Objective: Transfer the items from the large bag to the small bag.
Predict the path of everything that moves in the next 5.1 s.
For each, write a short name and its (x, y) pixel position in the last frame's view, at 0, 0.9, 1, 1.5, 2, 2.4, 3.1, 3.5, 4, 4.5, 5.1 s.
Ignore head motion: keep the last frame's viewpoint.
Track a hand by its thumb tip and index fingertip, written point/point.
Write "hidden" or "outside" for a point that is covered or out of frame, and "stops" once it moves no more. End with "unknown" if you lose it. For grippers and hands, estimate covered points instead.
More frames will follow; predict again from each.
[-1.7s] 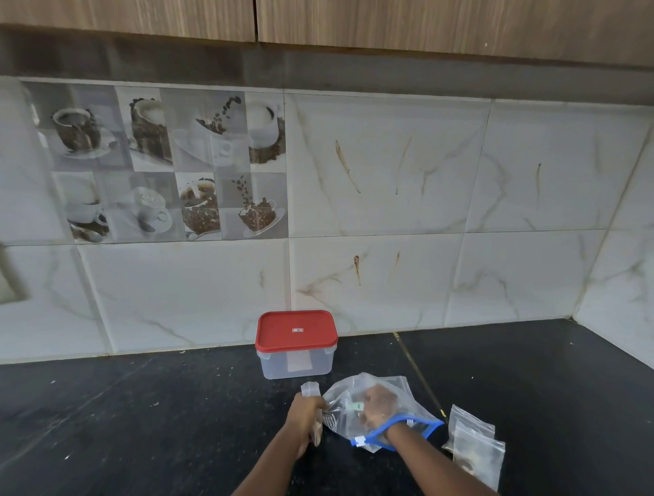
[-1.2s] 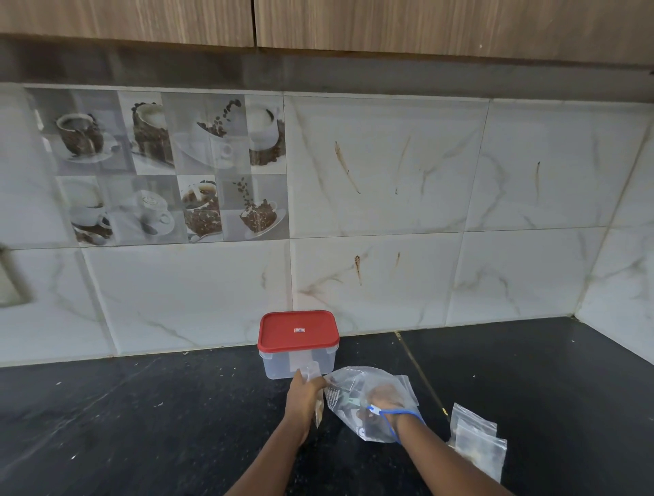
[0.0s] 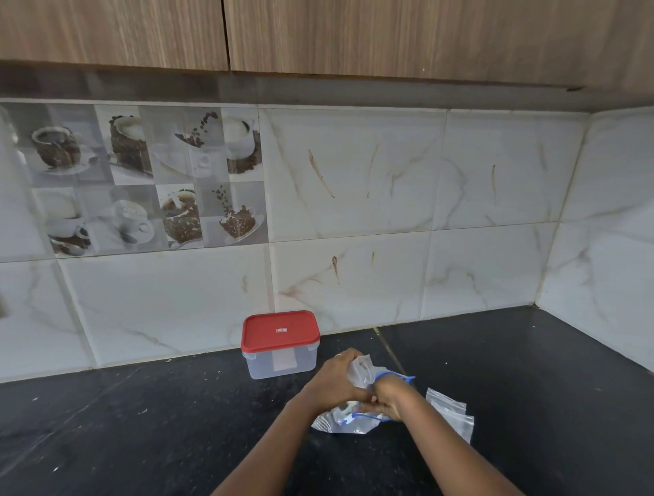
large clear bag with blue zipper: (347, 415) (370, 401) (371, 401) (366, 404) (370, 398) (361, 403) (360, 395) (363, 406) stops
mint green measuring spoon: (349, 410) (407, 372) (395, 360) (367, 358) (390, 353) (372, 377) (371, 403) (370, 417) stops
small clear zip bag: (361, 372) (361, 368) (363, 368) (355, 364) (356, 363) (354, 363) (343, 355) (348, 345) (356, 363) (362, 366) (363, 366)
left hand: (374, 392)/(366, 358) (378, 385)/(362, 355) (380, 386)/(364, 356) (368, 381)/(354, 352) (371, 376)/(351, 349) (368, 374)/(351, 351) (358, 362)/(342, 340) (374, 358)/(333, 320) (339, 343)/(343, 342) (341, 348)/(347, 350) (354, 345)/(355, 343)
right hand: (373, 392)/(357, 390) (433, 370)/(421, 372) (425, 362)/(413, 364) (391, 358)/(368, 345) (415, 347)/(398, 345) (384, 367)/(377, 370) (399, 365)/(394, 365) (351, 346)/(356, 343) (365, 340)/(366, 335) (378, 351)/(376, 347) (370, 344)/(368, 340)

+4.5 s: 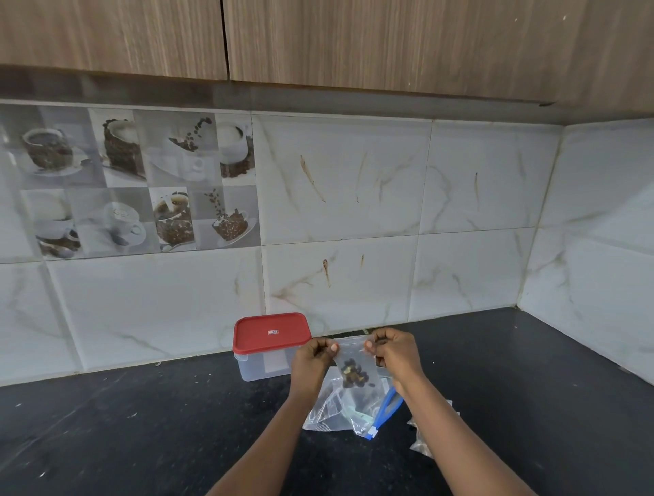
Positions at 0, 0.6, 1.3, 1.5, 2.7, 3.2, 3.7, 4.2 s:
small clear zip bag: (353, 364) (353, 364) (352, 366) (353, 366) (443, 426) (439, 461) (435, 463) (434, 463)
left hand: (333, 347)/(338, 349) (345, 344)/(345, 342) (343, 344)/(350, 349) (346, 340)/(350, 344) (433, 388)/(435, 398) (451, 434)/(445, 433) (434, 422)/(438, 429) (426, 420)/(430, 421)
right hand: (368, 349)/(366, 345) (360, 342)/(359, 338) (355, 342)/(357, 340) (371, 347)/(371, 345) (468, 405)/(463, 400) (453, 437)/(452, 433) (460, 437)/(455, 432) (462, 438)/(468, 434)

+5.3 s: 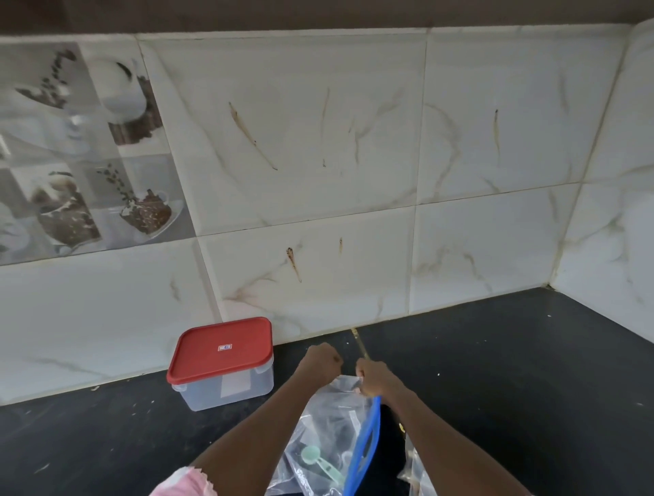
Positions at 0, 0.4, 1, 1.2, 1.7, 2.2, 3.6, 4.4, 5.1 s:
large clear bag with blue zipper: (329, 442) (329, 442) (329, 442) (329, 442) (329, 442) (329, 442) (329, 442) (329, 442) (315, 456)
small clear zip bag: hidden (348, 346) (324, 366) (329, 373) (336, 371) (333, 391) (331, 390) (341, 398) (338, 418)
left hand: (334, 367)/(338, 368) (351, 348)/(346, 348) (323, 346)/(322, 358) (325, 353)/(330, 366) (332, 361)/(325, 368) (324, 374)/(312, 391) (341, 420)/(328, 356) (350, 426)/(342, 369) (334, 436)/(331, 373)
right hand: (355, 386)/(358, 376) (345, 331)/(351, 331) (327, 342)/(325, 346) (322, 345)/(325, 351) (334, 352)/(328, 354) (332, 361)/(328, 369) (354, 384)/(337, 375) (378, 397)/(368, 391) (347, 457)/(347, 417)

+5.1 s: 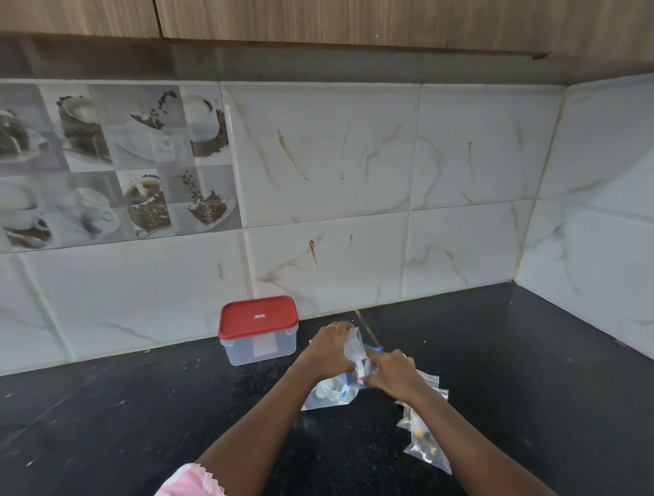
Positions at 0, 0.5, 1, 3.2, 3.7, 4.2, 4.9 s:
large clear bag with blue zipper: (335, 390) (318, 392) (309, 386) (334, 385) (329, 374) (317, 371) (322, 372)
mint green measuring spoon: (329, 392) (329, 392) (286, 388) (303, 372) hidden hidden hidden
small clear zip bag: (357, 353) (339, 345) (314, 349) (277, 369) (276, 362) (308, 348) (321, 329)
left hand: (354, 363)/(350, 325) (342, 356)/(338, 324) (314, 365)/(312, 328) (295, 366)/(308, 373) (297, 349)/(282, 345) (317, 359)/(313, 330) (328, 340)/(319, 316)
right hand: (363, 379)/(361, 357) (329, 385)/(334, 387) (313, 383)/(312, 375) (329, 373)/(324, 375) unknown

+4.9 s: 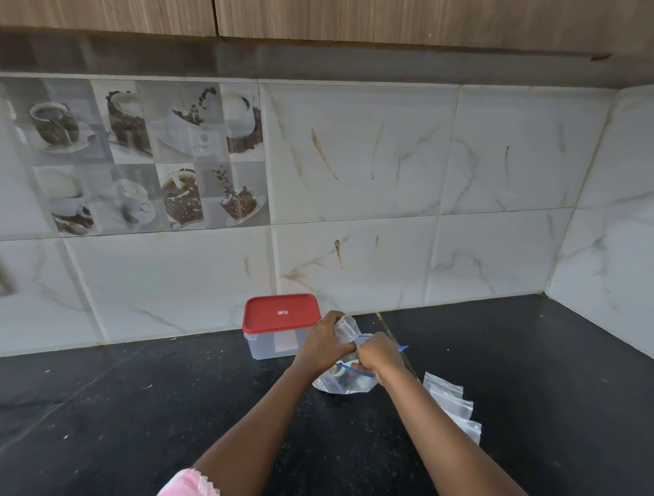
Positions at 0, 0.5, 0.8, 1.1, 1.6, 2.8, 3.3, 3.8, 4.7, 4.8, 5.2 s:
large clear bag with blue zipper: (347, 374) (331, 376) (328, 378) (337, 380) (350, 378) (336, 383) (321, 377) (321, 373) (326, 363) (326, 364) (326, 368)
mint green measuring spoon: hidden (346, 362) (343, 361) (371, 364) (376, 343) (350, 369) (315, 378) (316, 373) (317, 365) (314, 367) (310, 369)
small clear zip bag: (346, 330) (331, 330) (322, 341) (337, 346) (343, 358) (334, 350) (324, 328) (320, 325) (289, 357) (288, 359) (285, 365)
left hand: (353, 342)/(345, 317) (333, 344)/(329, 317) (332, 355)/(321, 328) (353, 357)/(336, 327) (359, 368)/(339, 335) (348, 354)/(333, 332) (331, 335)/(323, 310) (330, 331)/(322, 310) (299, 353)/(293, 345) (300, 352)/(295, 346) (298, 358)/(291, 351)
right hand: (361, 353)/(362, 350) (367, 354)/(362, 353) (362, 354)/(357, 353) (395, 358)/(389, 358) (408, 342)/(395, 342) (367, 366)/(352, 371) (332, 363)/(326, 360) (323, 356)/(324, 347) (325, 359)/(327, 358) (323, 358)/(325, 356) (318, 369)/(314, 377)

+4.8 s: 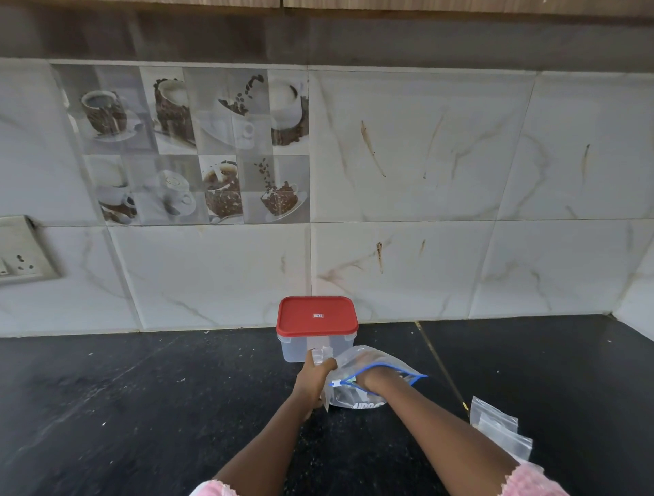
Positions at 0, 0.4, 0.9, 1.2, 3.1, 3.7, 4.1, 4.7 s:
large clear bag with blue zipper: (364, 377) (364, 382) (363, 384) (362, 385) (369, 390) (375, 393) (379, 402) (369, 386)
mint green measuring spoon: (350, 379) (345, 381) (339, 383) (350, 379) hidden (348, 396) (360, 386) (379, 368)
small clear zip bag: (324, 369) (320, 374) (310, 375) (307, 387) (312, 398) (345, 364) (379, 367) (366, 337)
left hand: (338, 363)/(331, 354) (334, 369)/(326, 359) (323, 367)/(316, 356) (320, 384)/(309, 371) (323, 393)/(315, 385) (367, 392)/(353, 355) (390, 386)/(380, 348) (378, 353)/(361, 323)
right hand: (361, 371)/(362, 368) (355, 382)/(350, 390) (350, 389)/(344, 387) (358, 372)/(357, 364) unknown

